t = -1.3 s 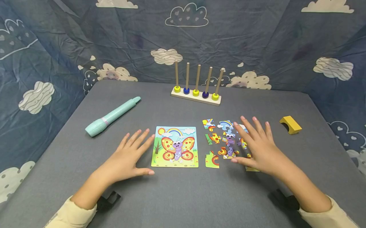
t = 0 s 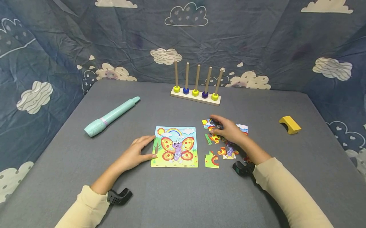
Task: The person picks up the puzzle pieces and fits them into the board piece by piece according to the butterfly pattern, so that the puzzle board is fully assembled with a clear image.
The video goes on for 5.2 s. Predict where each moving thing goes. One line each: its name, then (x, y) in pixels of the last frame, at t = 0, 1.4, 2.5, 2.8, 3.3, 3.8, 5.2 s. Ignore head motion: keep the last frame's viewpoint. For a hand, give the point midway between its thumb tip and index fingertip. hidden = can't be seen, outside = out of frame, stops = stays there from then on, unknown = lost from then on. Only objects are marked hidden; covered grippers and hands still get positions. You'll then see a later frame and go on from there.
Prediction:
sun corner puzzle piece: (208, 124) (174, 133) (162, 132) stops
right hand: (214, 122) (176, 135) (171, 135) (170, 134) (180, 126) (224, 112) (232, 125)

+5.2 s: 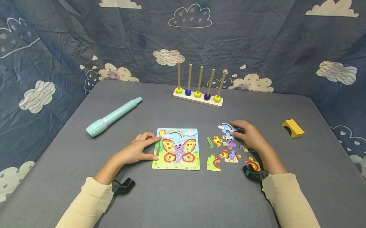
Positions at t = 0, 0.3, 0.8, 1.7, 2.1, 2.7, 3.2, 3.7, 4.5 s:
rainbow puzzle piece: (227, 127) (228, 124) (209, 121) (175, 134) stops
left hand: (166, 147) (166, 147) (165, 147) (170, 143) (174, 142) stops
right hand: (234, 127) (235, 124) (217, 124) (185, 135) (183, 136) (187, 133) (232, 119) (249, 124) (248, 134)

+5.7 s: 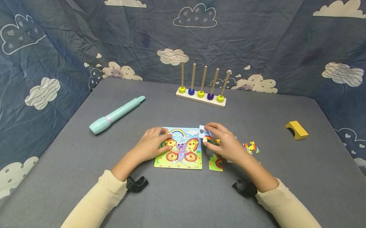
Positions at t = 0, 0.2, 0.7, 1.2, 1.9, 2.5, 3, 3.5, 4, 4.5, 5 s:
cloud corner puzzle piece: (205, 132) (194, 134) (191, 133) (191, 132) stops
treetop and wing puzzle piece: (217, 141) (217, 141) (217, 141) (217, 141) (217, 141) (217, 141) (218, 142) (212, 139) (178, 143) (167, 145) (167, 144)
left hand: (178, 141) (180, 141) (189, 144) (190, 145) (172, 138) (165, 143) (165, 144) unknown
right hand: (209, 135) (201, 138) (195, 138) (194, 138) (207, 129) (222, 137) (223, 140) (217, 139) (186, 143) (175, 146) (174, 146)

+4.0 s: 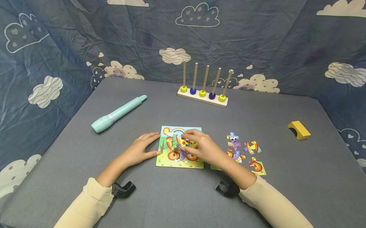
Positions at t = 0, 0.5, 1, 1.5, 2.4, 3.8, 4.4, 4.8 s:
treetop and wing puzzle piece: (180, 142) (169, 144) stops
butterfly face puzzle piece: (234, 140) (234, 140) (234, 140) (234, 140) (234, 140) (235, 139) (215, 138) (188, 144)
right hand: (187, 142) (176, 145) (175, 145) (177, 144) (236, 132) (237, 137) (219, 135) (193, 141)

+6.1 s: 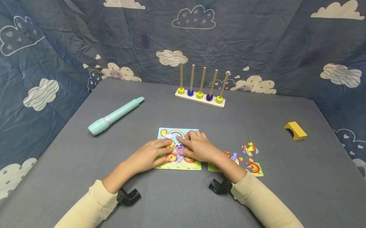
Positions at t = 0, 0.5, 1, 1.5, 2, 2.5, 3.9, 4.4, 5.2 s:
spotted wing puzzle piece: (250, 149) (250, 149) (250, 149) (250, 149) (250, 150) (249, 145) (190, 147) (191, 146) (192, 145)
right hand: (183, 144) (194, 138) (245, 132) (254, 142) (255, 148) (253, 145) (195, 147) (194, 149) (218, 150)

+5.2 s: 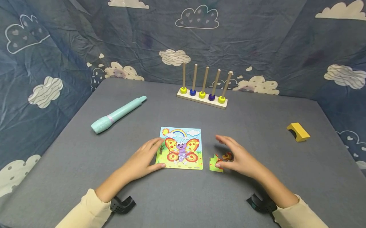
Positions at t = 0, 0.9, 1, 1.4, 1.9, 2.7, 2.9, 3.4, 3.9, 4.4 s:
green grass corner puzzle piece: (215, 164) (216, 163) (216, 163) (213, 159) (185, 151) (165, 158) stops
right hand: (220, 150) (219, 162) (219, 162) (218, 158) (191, 150) (172, 156) (172, 156) (172, 156) (189, 149) (231, 148)

